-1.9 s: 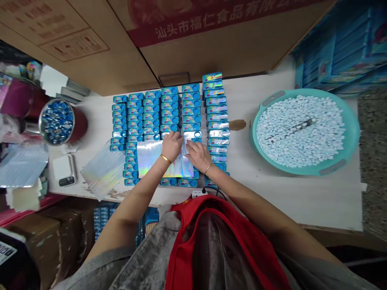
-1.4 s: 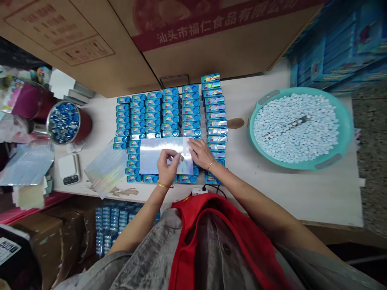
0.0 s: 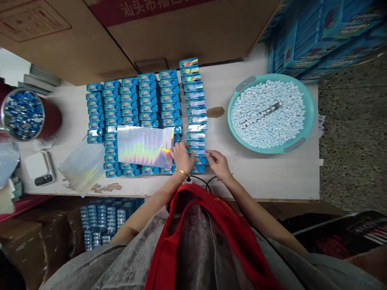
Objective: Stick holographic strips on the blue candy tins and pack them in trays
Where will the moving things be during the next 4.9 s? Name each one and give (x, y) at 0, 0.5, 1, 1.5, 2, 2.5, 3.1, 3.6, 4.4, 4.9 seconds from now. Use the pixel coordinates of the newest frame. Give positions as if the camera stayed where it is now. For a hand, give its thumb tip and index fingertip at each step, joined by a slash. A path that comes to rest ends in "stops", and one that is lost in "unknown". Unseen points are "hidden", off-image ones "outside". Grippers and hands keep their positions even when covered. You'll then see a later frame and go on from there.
holographic sticker sheet: (145, 147) (144, 148) (148, 152) (147, 153) (145, 151) (145, 151) (145, 151) (146, 154) (146, 156) (141, 153)
holographic strip: hidden hidden hidden hidden (187, 166) (202, 163) (200, 162) (197, 162) (197, 162) hidden
holographic strip: hidden hidden hidden hidden hidden hidden hidden hidden (148, 157) (198, 177)
left hand: (193, 152)/(189, 147) (156, 131)/(158, 128) (155, 132)/(159, 132) (159, 151)/(160, 152) (183, 162)/(177, 165) (195, 162)/(195, 164) (195, 158)/(191, 154) (149, 135)/(153, 133) (147, 156)/(143, 159) (191, 175)/(187, 178)
right hand: (207, 154)/(204, 152) (171, 146)/(168, 136) (166, 139)/(163, 133) (165, 139)/(163, 133) (195, 167)/(195, 171) (211, 162)/(212, 167) (209, 165)/(205, 161) (159, 144)/(156, 136) (161, 141)/(160, 139) (204, 177)/(205, 183)

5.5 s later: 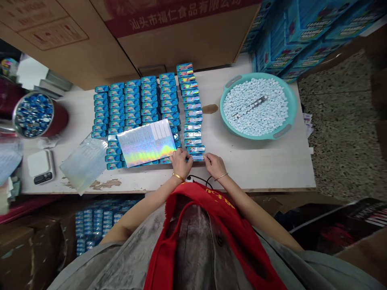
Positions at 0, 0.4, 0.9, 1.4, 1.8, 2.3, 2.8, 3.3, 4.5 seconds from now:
holographic sticker sheet: (147, 143) (147, 143) (147, 143) (147, 143) (147, 143) (147, 143) (147, 143) (155, 138) (158, 132)
row of blue candy tins: (192, 112) (192, 112) (187, 119) (188, 122) (192, 121) (206, 121) (211, 121) stops
left hand: (190, 157)/(190, 160) (189, 157)/(185, 152) (191, 165)/(196, 139) (190, 160)/(196, 138) (192, 161)/(200, 138) (207, 158)/(216, 137) (166, 132)/(168, 120) (151, 119)/(154, 118) (152, 75)/(151, 78)
right hand: (204, 157)/(203, 161) (201, 163)/(197, 159) (179, 97)/(182, 83) (172, 80)/(171, 71) (177, 81)/(175, 72) (194, 80)/(194, 70) (171, 91)/(174, 81) (158, 114)/(160, 119) (165, 72)/(167, 81)

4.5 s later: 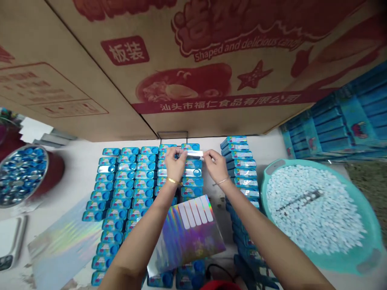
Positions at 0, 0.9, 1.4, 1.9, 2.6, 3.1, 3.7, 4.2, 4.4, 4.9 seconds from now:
holographic sticker sheet: (184, 234) (184, 234) (186, 228) (184, 220) (182, 217) (182, 217) (182, 217) (182, 219) (184, 219) (188, 219)
left hand: (186, 153)/(184, 156) (187, 150)/(181, 142) (181, 202)/(183, 202) (184, 214)/(185, 215) (190, 155)/(188, 158) (189, 154)/(186, 152) (185, 157)/(183, 152) (172, 190)/(172, 185) (176, 195)/(175, 191) (180, 197)/(185, 196)
right hand: (204, 154)/(204, 162) (201, 158)/(200, 154) (188, 199)/(190, 204) (190, 191)/(190, 193) (205, 157)/(206, 164) (203, 154)/(204, 157) (213, 168)/(205, 160) (212, 166)/(203, 159) (199, 182)/(193, 173) (188, 193)/(189, 196)

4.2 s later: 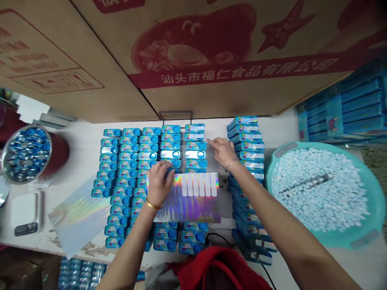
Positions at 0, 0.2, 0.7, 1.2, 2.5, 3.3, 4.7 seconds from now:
holographic strip: hidden hidden hidden (181, 178) (198, 145) stops
left hand: (173, 170)/(173, 166) (177, 175)/(176, 172) (181, 178)/(186, 176) (177, 178)/(170, 182) (189, 144)/(184, 140) (174, 198)/(176, 196) (193, 154)/(191, 154)
right hand: (215, 148)/(205, 140) (201, 163)/(195, 155) (189, 174)/(191, 177) (194, 182)/(190, 175) (212, 153)/(206, 149) (181, 179)/(185, 181) (211, 152)/(210, 155)

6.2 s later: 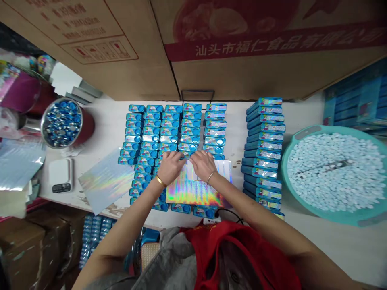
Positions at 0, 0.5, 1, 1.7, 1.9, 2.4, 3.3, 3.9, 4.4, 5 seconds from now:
holographic sticker sheet: (199, 182) (199, 185) (198, 182) (198, 182) (198, 182) (199, 185) (205, 189) (195, 193) stops
holographic strip: hidden (185, 181) (213, 151) (217, 139) stops
holographic strip: hidden hidden hidden hidden hidden hidden hidden (197, 174) (219, 148) (216, 149)
left hand: (183, 162)/(188, 160) (181, 179)/(178, 182) (204, 149)/(201, 152) (212, 137)/(207, 134) (212, 137)/(201, 128) (182, 160)/(183, 155) (180, 194)/(183, 193) (190, 172)/(185, 174) (211, 146)/(211, 148) (211, 146)/(199, 136)
right hand: (190, 159)/(192, 162) (193, 162)/(190, 163) (221, 151)/(223, 159) (227, 139)/(226, 140) (228, 144)/(223, 138) (208, 156)/(206, 151) (186, 173)/(189, 174) (206, 176)/(207, 184) (229, 148)/(229, 156) (228, 156)/(220, 151)

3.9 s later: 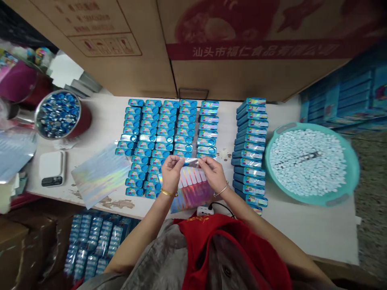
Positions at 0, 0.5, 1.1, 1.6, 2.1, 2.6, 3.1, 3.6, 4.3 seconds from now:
holographic sticker sheet: (189, 188) (189, 188) (189, 188) (197, 183) (196, 186) (196, 188) (191, 184) stops
holographic strip: (191, 160) (211, 141) (208, 142) stops
holographic strip: hidden hidden hidden hidden hidden (169, 175) (206, 156) (212, 148) (208, 151)
left hand: (185, 157)/(180, 160) (204, 138)/(204, 140) (204, 139)/(193, 129) (163, 178)/(164, 177) (166, 184)/(170, 182) (161, 177)/(156, 181) (201, 153)/(193, 157) (206, 146)/(204, 149) (196, 150)/(193, 146)
right hand: (199, 161)/(200, 168) (220, 140)/(220, 147) (219, 149)/(212, 144) (173, 174)/(173, 172) (172, 171)/(173, 175) (178, 178)/(176, 178) (217, 155)/(212, 160) (222, 148)/(222, 154) (224, 154)/(219, 150)

